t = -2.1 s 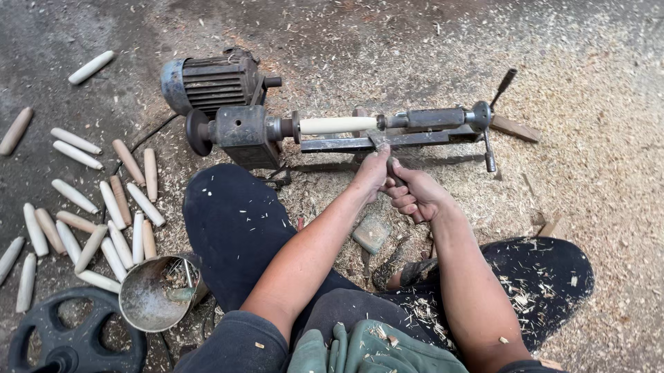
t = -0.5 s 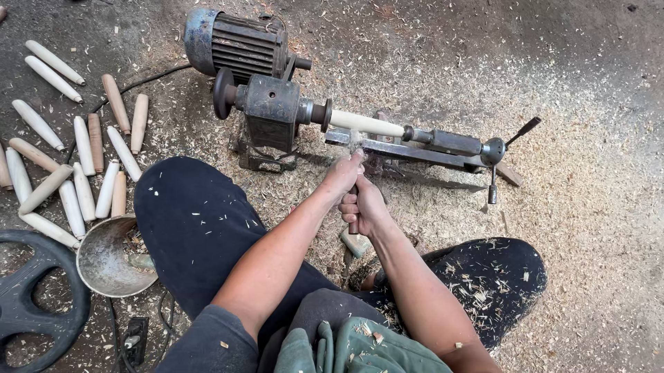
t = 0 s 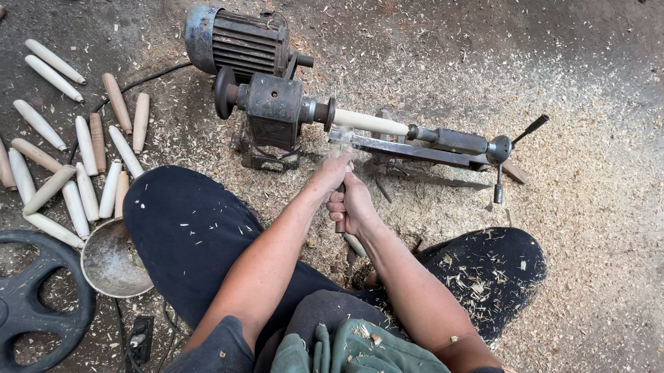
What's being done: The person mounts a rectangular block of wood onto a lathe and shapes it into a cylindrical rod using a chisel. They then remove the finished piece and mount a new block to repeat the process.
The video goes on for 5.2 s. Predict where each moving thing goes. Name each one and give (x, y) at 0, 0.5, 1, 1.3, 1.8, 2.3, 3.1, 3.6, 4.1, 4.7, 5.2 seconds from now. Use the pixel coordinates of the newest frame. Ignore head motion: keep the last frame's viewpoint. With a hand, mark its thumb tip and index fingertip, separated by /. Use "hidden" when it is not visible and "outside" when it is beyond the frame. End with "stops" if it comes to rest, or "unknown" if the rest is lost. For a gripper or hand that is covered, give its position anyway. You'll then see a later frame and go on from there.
flat wide chisel with brown wooden handle: (341, 186) (328, 184) (325, 180) (339, 180) (352, 183) (369, 184) (403, 183) (406, 188) (396, 187) (374, 185) (368, 190)
left hand: (348, 154)/(349, 167) (335, 149)/(337, 164) (334, 148)/(337, 161) (345, 152)/(346, 158) (363, 150)/(363, 163) (370, 158)/(370, 164) (399, 153)/(399, 176) (403, 160)/(405, 180) (396, 156)/(395, 177) (376, 154)/(377, 175) (366, 150)/(377, 164)
right hand: (347, 167)/(338, 183) (334, 166)/(324, 178) (330, 170)/(322, 179) (346, 174)/(338, 180) (362, 178)/(355, 188) (385, 179)/(376, 187) (414, 173)/(409, 192) (414, 177)/(415, 195) (403, 174)/(398, 194) (381, 175)/(375, 194) (372, 180)/(365, 200)

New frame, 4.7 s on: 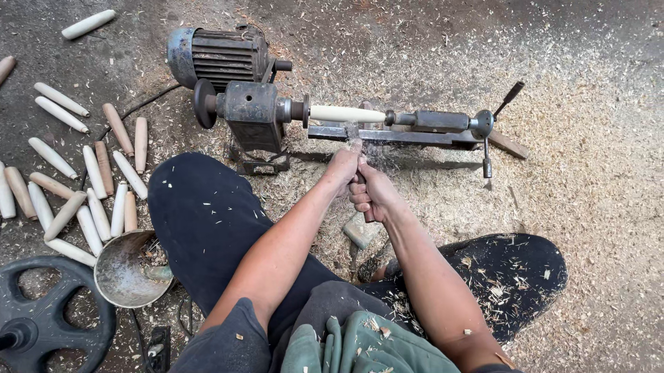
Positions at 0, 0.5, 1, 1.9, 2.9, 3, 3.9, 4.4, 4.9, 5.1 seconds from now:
flat wide chisel with brown wooden handle: (360, 173) (353, 178) (356, 179) (387, 174) (305, 200) (294, 203) (286, 218) (286, 213) (286, 205) (286, 205)
narrow chisel with red handle: hidden hidden hidden hidden hidden hidden hidden (305, 204) (342, 189) (334, 177)
left hand: (359, 144)/(364, 164) (347, 140)/(361, 152) (355, 144)/(362, 159) (382, 141)/(390, 157) (311, 187)/(308, 192) (298, 193)/(293, 196) (286, 205)/(278, 203) (310, 200)/(307, 194) (353, 184)/(339, 195) (332, 160)/(343, 170)
right hand: (363, 161)/(359, 180) (354, 166)/(349, 186) (357, 164)/(354, 169) (386, 159)/(383, 179) (351, 223)/(354, 225) (342, 227)/(346, 227) (299, 202)/(306, 204) (323, 223)/(332, 226) (338, 204)/(341, 209) (336, 175)/(334, 188)

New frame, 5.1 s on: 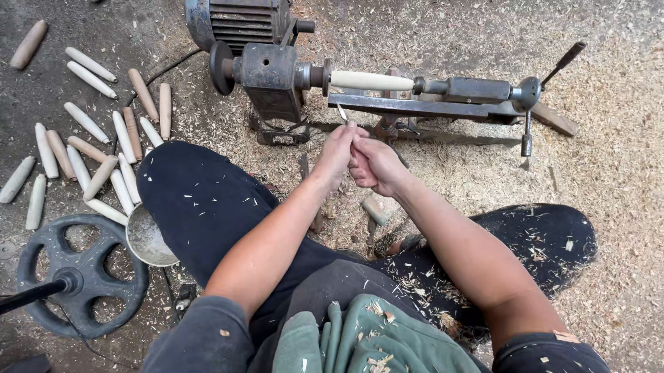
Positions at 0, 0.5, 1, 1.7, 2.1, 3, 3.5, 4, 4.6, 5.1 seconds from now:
narrow chisel with red handle: (353, 140) (338, 121) (337, 118) (338, 117) (337, 118) (316, 187) stops
short wooden-handled tool with metal ring tip: (371, 228) (371, 228) (371, 228) (371, 228) (371, 228) (371, 228) (372, 220) (400, 182) (407, 133) (406, 123)
left hand: (352, 122)/(363, 134) (333, 106)/(342, 121) (335, 105)/(346, 117) (337, 103)/(353, 116) (337, 101)/(351, 114) (317, 160)/(316, 164) (320, 174)/(314, 174) (390, 172)/(393, 181) (400, 120)/(392, 132) (392, 111)/(408, 127)
right hand: (355, 138)/(353, 152) (343, 111)/(342, 126) (344, 111)/(340, 123) (346, 108)/(344, 120) (347, 107)/(345, 118) (381, 205)/(389, 213) (360, 215)/(373, 215) (399, 193)/(396, 174) (409, 122)/(391, 132) (402, 118)/(394, 128)

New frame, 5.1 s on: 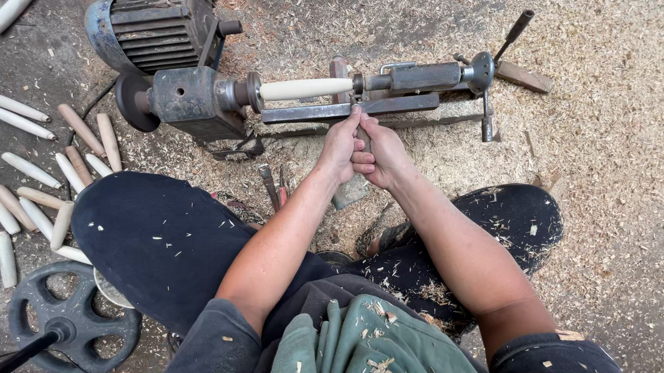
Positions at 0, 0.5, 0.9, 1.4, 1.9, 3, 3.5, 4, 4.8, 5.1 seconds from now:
left hand: (353, 106)/(376, 121) (352, 106)/(371, 122) (352, 106)/(373, 120) (351, 102)/(375, 117) (352, 101)/(376, 117) (357, 95)/(363, 117) (356, 96)/(361, 121) (351, 97)/(355, 124) stops

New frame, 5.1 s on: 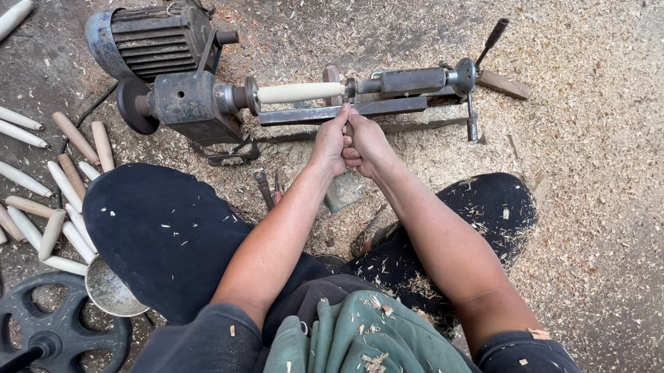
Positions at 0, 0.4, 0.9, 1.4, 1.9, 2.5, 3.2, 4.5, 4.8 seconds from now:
flat wide chisel with brown wooden handle: (266, 192) (266, 192) (266, 192) (266, 192) (266, 192) (266, 192) (272, 184) (252, 178) (247, 175)
short wooden-handled tool with metal ring tip: (350, 128) (351, 130) (357, 143) (353, 136) (351, 138) (337, 168) (352, 204) stops
left hand: (342, 104)/(342, 130) (343, 105)/(344, 132) (339, 103)/(360, 122) (347, 111)/(351, 132) (347, 111)/(355, 131) (345, 150)/(354, 159) (286, 180)/(274, 185) (273, 124)/(286, 136) (271, 119)/(281, 137)
right hand: (351, 112)/(346, 128) (352, 111)/(347, 129) (360, 129)/(350, 141) (355, 117)/(350, 133) (358, 116)/(350, 132) (360, 163)/(367, 179) (354, 174)/(367, 178) (280, 130)/(273, 148) (277, 128)/(269, 145)

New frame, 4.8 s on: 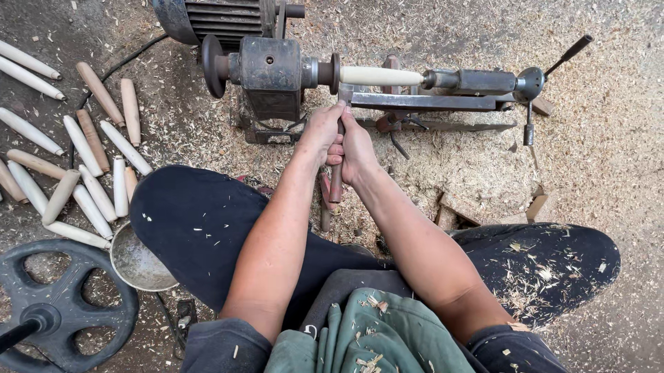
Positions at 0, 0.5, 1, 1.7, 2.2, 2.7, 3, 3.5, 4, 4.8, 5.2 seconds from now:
flat wide chisel with brown wooden handle: (339, 145) (339, 146) (347, 146) (380, 145) (406, 148) (443, 151) (445, 148) (423, 155) (394, 160) (366, 158) (360, 163)
left hand: (340, 100)/(344, 119) (338, 102)/(341, 119) (340, 99)/(344, 116) (359, 101)/(365, 119) (377, 104)/(382, 119) (399, 107)/(402, 123) (399, 105)/(403, 121) (391, 107)/(397, 122) (377, 107)/(385, 121) (358, 102)/(364, 119) (348, 94)/(355, 114)
right hand: (346, 109)/(337, 124) (345, 108)/(335, 125) (346, 111)/(339, 125) (364, 113)/(359, 127) (386, 112)/(381, 127) (413, 113)/(413, 133) (413, 111)/(413, 132) (402, 115)/(399, 135) (385, 114)/(380, 133) (365, 108)/(359, 128) (357, 116)/(351, 139)

